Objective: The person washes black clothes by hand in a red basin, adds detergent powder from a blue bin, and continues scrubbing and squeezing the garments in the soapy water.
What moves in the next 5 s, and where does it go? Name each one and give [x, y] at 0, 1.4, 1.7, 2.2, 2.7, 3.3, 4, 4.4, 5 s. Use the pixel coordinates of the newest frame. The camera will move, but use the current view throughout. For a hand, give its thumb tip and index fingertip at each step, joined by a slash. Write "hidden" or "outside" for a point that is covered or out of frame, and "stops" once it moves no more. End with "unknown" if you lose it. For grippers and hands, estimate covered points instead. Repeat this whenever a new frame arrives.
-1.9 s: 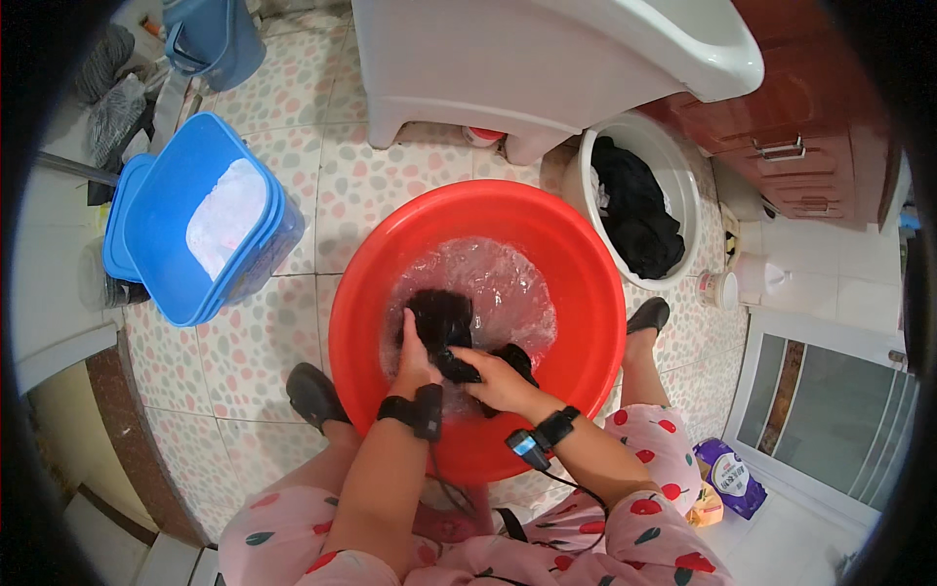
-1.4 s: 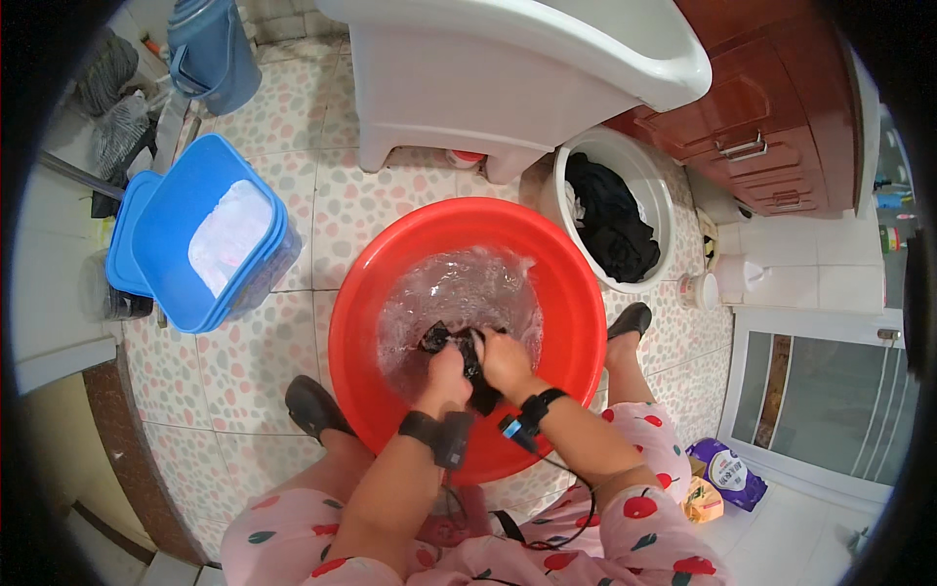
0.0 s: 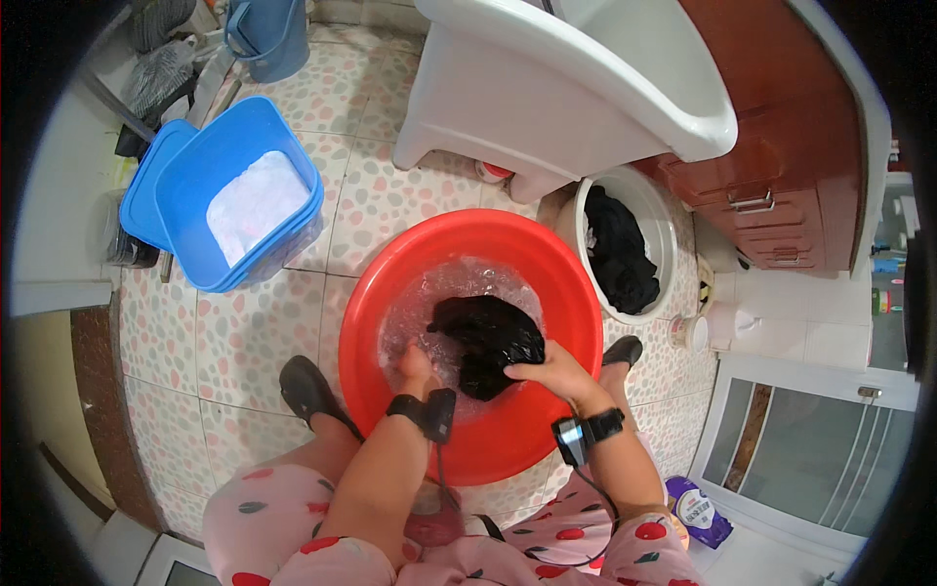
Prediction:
wet black garment: [488, 337] [499, 351] [470, 348] [468, 331] [499, 330] [482, 343] [488, 363] [513, 371] [532, 366]
left hand: [413, 337]/[420, 339] [509, 335]/[519, 341] [483, 335]/[491, 344] [499, 332]/[502, 342] [516, 344]/[510, 355] [493, 335]/[481, 353] [513, 397]/[505, 368] [541, 379]/[527, 389] [537, 353]/[541, 383]
right hand: [508, 373]/[501, 352] [534, 381]/[524, 381] [521, 384]/[530, 363] [501, 383]/[511, 360] [483, 403]/[486, 406] [512, 381]/[462, 396] [504, 343]/[522, 319] [582, 327]/[552, 300] [583, 317]/[538, 303]

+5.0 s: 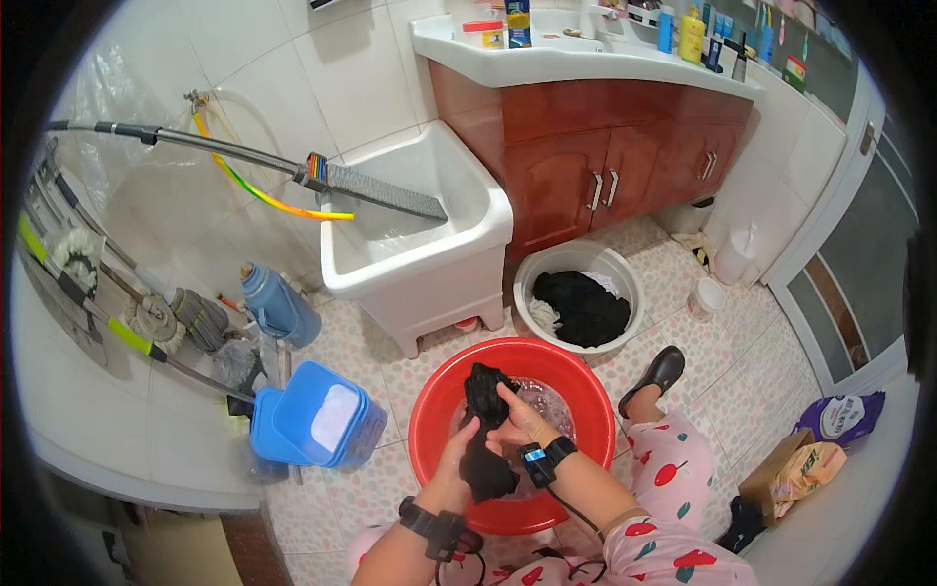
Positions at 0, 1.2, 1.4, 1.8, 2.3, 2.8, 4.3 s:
wet black garment: [485, 428] [497, 437] [488, 427] [483, 416] [518, 438] [536, 432] [459, 402]
left hand: [474, 418]/[487, 433] [495, 421]/[516, 430] [470, 403]/[496, 407] [461, 388]/[495, 385] [540, 426]/[539, 442] [559, 430]/[549, 429] [477, 396]/[481, 402]
right hand: [502, 382]/[474, 392] [492, 374]/[472, 391] [528, 356]/[481, 372] [532, 366]/[494, 369] [491, 393]/[497, 393] [492, 395]/[509, 393] [511, 423]/[492, 397]

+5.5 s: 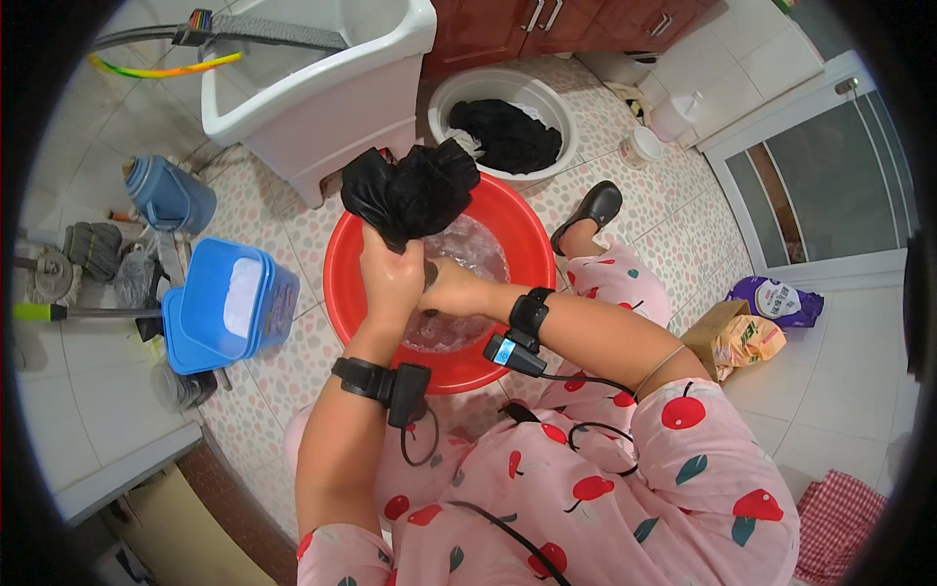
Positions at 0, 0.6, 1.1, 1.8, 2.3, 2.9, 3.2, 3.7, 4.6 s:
wet black garment: [408, 209] [421, 214] [351, 221] [423, 273] [517, 135] stops
left hand: [413, 236]/[392, 206] [427, 240]/[403, 212] [365, 223]/[330, 215] [434, 300]/[415, 260] [416, 297]/[397, 265] [430, 302]/[414, 265] [464, 307]/[459, 284] [568, 233]/[563, 224] [420, 316]/[422, 285]
right hand: [407, 308]/[408, 296] [409, 309]/[411, 291] [419, 291]/[406, 240] [421, 266]/[407, 272] [526, 144]/[542, 126] [516, 179]/[519, 161] [519, 233]/[508, 210] [559, 239]/[548, 224] [508, 298]/[496, 274]

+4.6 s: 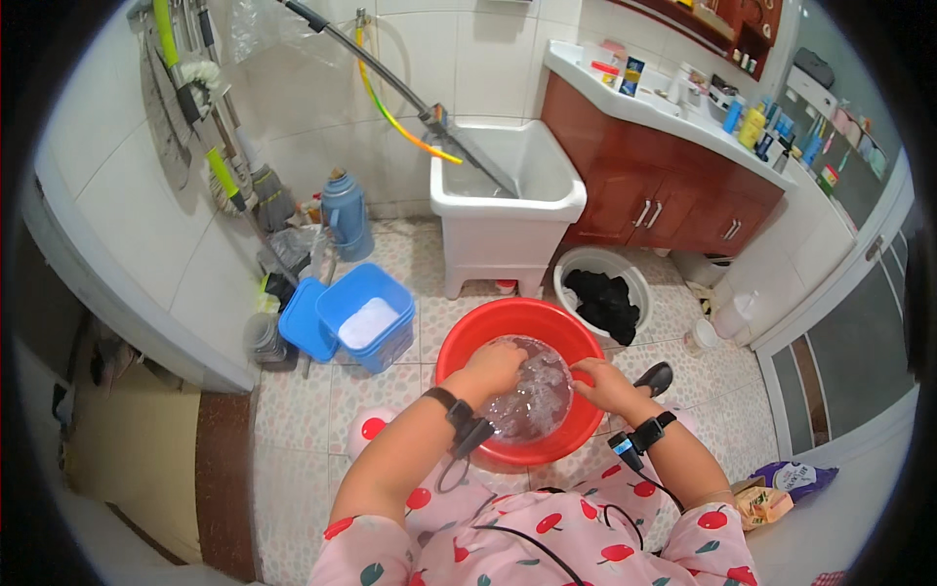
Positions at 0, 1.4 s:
right hand: [575, 386]/[573, 372] [553, 378]/[544, 388]

